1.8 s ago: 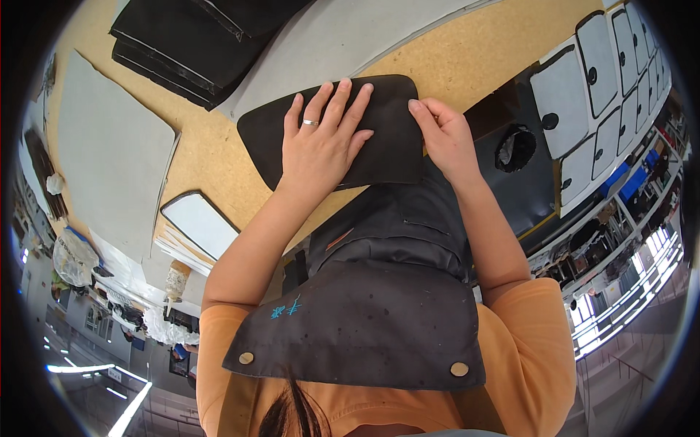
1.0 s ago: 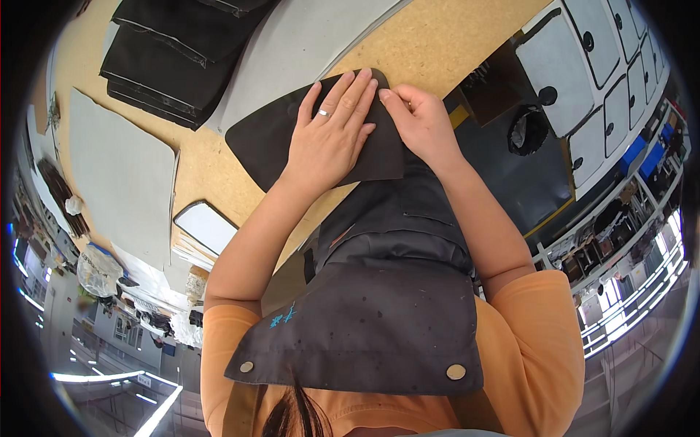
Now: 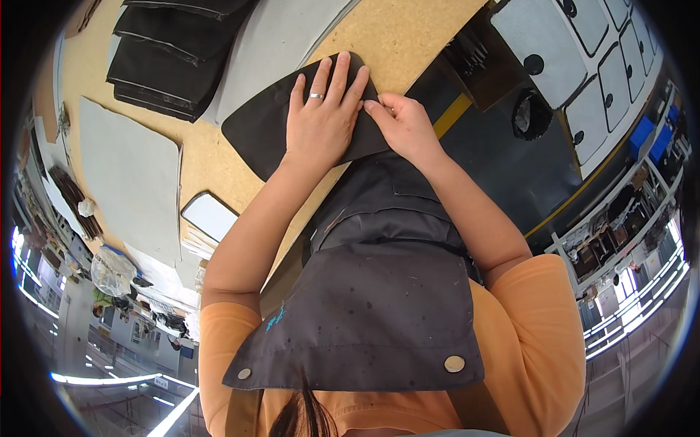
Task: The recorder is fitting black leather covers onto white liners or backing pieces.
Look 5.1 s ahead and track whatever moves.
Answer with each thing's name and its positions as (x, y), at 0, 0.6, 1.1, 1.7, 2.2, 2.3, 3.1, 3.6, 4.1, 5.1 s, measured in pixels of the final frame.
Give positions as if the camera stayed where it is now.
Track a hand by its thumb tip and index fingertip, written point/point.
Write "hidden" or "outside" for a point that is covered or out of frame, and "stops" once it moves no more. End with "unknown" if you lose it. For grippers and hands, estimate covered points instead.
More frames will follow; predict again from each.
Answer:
black leather cover with white liner: (308, 118) (314, 119) (326, 111) (319, 110) (317, 113) (316, 113) (237, 211) (229, 189) (270, 174) (276, 156)
left hand: (356, 103)/(365, 70) (305, 118)/(294, 82) (235, 153)/(219, 138) (271, 158)/(263, 143) (256, 151)/(245, 132) (260, 150)/(250, 131) (206, 220)/(193, 196) (218, 220)/(228, 202) (276, 188)/(237, 175) (317, 171)/(312, 156)
right hand: (368, 106)/(373, 120) (380, 95)/(383, 112) (390, 89)/(391, 101) (405, 78)/(403, 88) (403, 79)/(406, 92) (396, 81)/(400, 96) (233, 220)/(237, 196) (261, 228)/(248, 221) (284, 162)/(285, 160) (268, 89)/(280, 71)

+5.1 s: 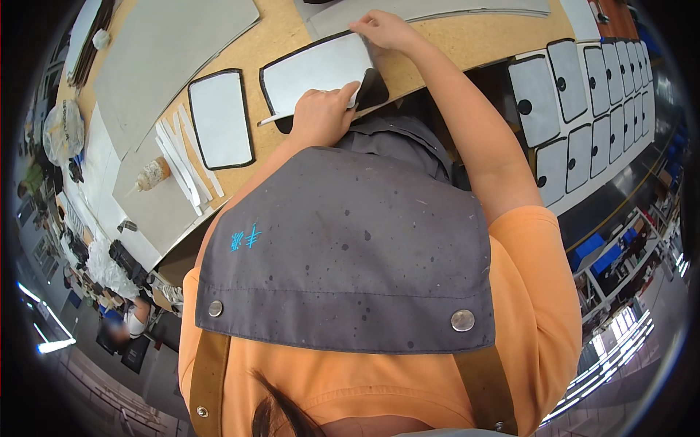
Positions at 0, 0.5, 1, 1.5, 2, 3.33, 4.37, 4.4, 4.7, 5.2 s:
black leather cover with white liner: (322, 81) (326, 77) (326, 72) (336, 70) (334, 75) (337, 99) (336, 100) (337, 100) (338, 98) (347, 100)
left hand: (352, 104)/(357, 90) (347, 103)/(369, 89) (303, 76)/(311, 69) (290, 96)/(291, 86) (272, 88)/(271, 82) (296, 111)/(293, 103) (291, 115)/(294, 96) (290, 116)/(294, 97) (287, 115)/(292, 95) (320, 114)/(321, 91)
right hand: (352, 34)/(361, 33) (372, 53)/(372, 62) (369, 78)/(377, 75) (387, 76)/(392, 68) (383, 45)/(383, 42) (334, 82)/(341, 76) (334, 82)/(342, 80) (333, 82)/(341, 79) (331, 82)/(339, 79) (345, 85)/(359, 72)

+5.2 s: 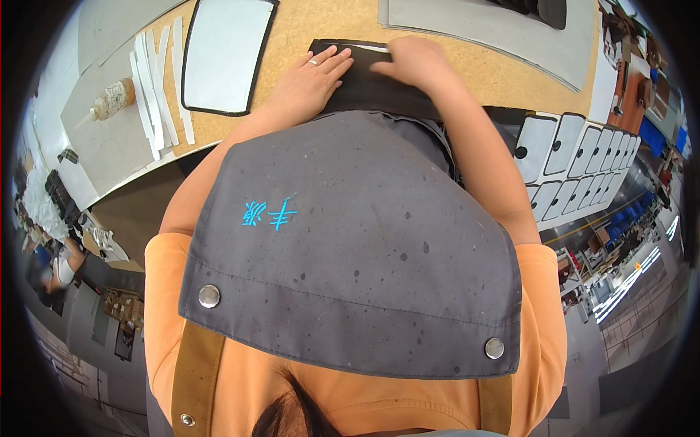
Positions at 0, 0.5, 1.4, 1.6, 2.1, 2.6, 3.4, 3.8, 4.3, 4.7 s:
left hand: (337, 82)/(348, 59) (345, 81)/(360, 57) (387, 88)/(404, 71) (388, 87)/(400, 74) (391, 84)/(399, 75) (387, 85)/(414, 70) (389, 86)/(411, 72) (394, 82)/(412, 69) (355, 80)/(371, 59) (338, 74)/(347, 53)
right hand: (377, 64)/(394, 55) (419, 72)/(421, 68) (423, 68)/(423, 73) (423, 68)/(424, 74) (423, 68)/(427, 75) (432, 69)/(430, 61) (438, 82)/(433, 57) (449, 76)/(444, 55) (425, 89)/(417, 58) (427, 86)/(416, 56)

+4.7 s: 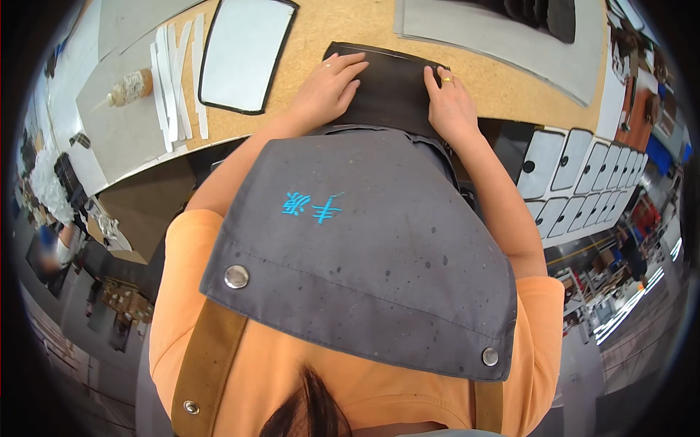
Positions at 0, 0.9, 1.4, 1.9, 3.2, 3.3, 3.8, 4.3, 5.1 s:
black leather cover with white liner: (385, 87) (384, 88) (383, 89) (384, 89) (386, 88) (384, 85) (400, 74) (384, 66) (369, 72)
left hand: (353, 81)/(363, 61) (333, 83)/(340, 58) (348, 84)/(350, 57) (359, 90)/(364, 67) (391, 85)/(403, 63) (375, 77)/(382, 53) (423, 56)/(440, 29) (426, 24)/(436, 14) (406, 14)/(405, 7)
right hand: (439, 97)/(430, 67) (444, 98)/(434, 67) (440, 98)/(432, 68) (439, 98)/(431, 67) (455, 92)/(457, 76) (444, 105)/(443, 104) (423, 102)/(424, 117) (432, 41)/(447, 40) (411, 29)/(421, 21)

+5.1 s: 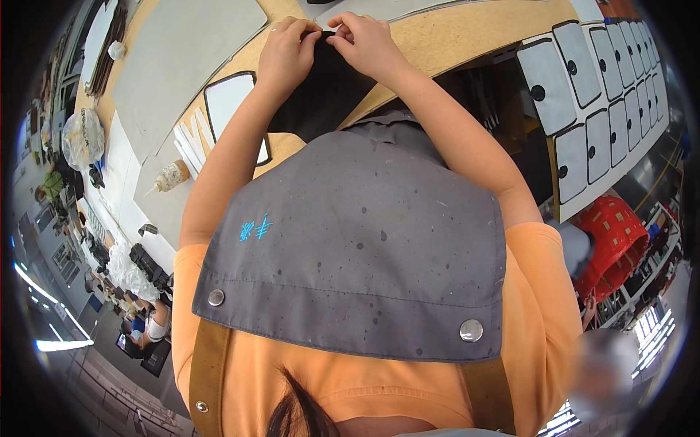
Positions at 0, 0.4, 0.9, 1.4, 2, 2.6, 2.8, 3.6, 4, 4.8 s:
black leather cover with white liner: (323, 90) (322, 86) (323, 84) (315, 73) (306, 37) (312, 14) (309, 8) (337, 6) (336, 8) (334, 52)
left hand: (316, 32)/(313, 28) (314, 32)/(312, 29) (318, 35)/(313, 31) (313, 26)/(311, 18) outside outside outside (271, 4)/outside (288, 5)/outside (279, 25)/(291, 18)
right hand: (329, 39)/(334, 29) (328, 37)/(331, 31) (325, 36)/(328, 32) (324, 26)/(329, 23) outside outside outside outside outside (386, 9)/outside

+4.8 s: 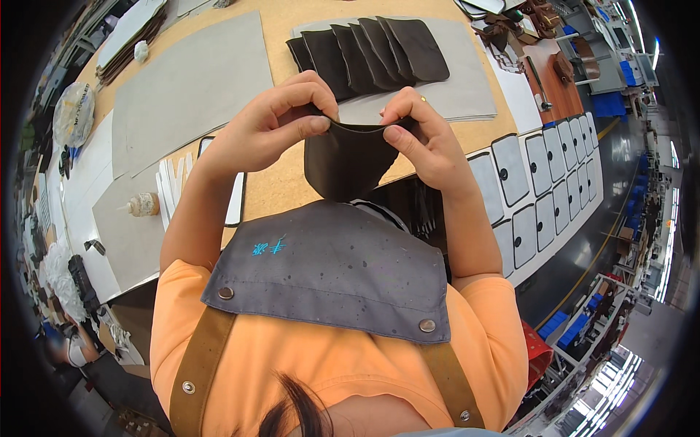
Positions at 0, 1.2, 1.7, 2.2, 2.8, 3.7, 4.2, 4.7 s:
black leather cover with white liner: (348, 155) (350, 163) (339, 157) (340, 157) (322, 157) (339, 159) (329, 151) (338, 128)
left hand: (325, 126)/(330, 124) (353, 149)/(351, 136) (358, 144)/(352, 136) (340, 120)/(338, 114) (348, 118)/(350, 121) (353, 136)/(349, 129) (350, 105)/(351, 101) (359, 105)/(356, 102)
right hand: (385, 136)/(385, 127) (372, 154)/(376, 140) (368, 148)/(374, 137) (373, 137)/(378, 130) (365, 124)/(368, 123) (364, 146)/(374, 140) (377, 135)/(387, 130) (371, 116)/(376, 115)

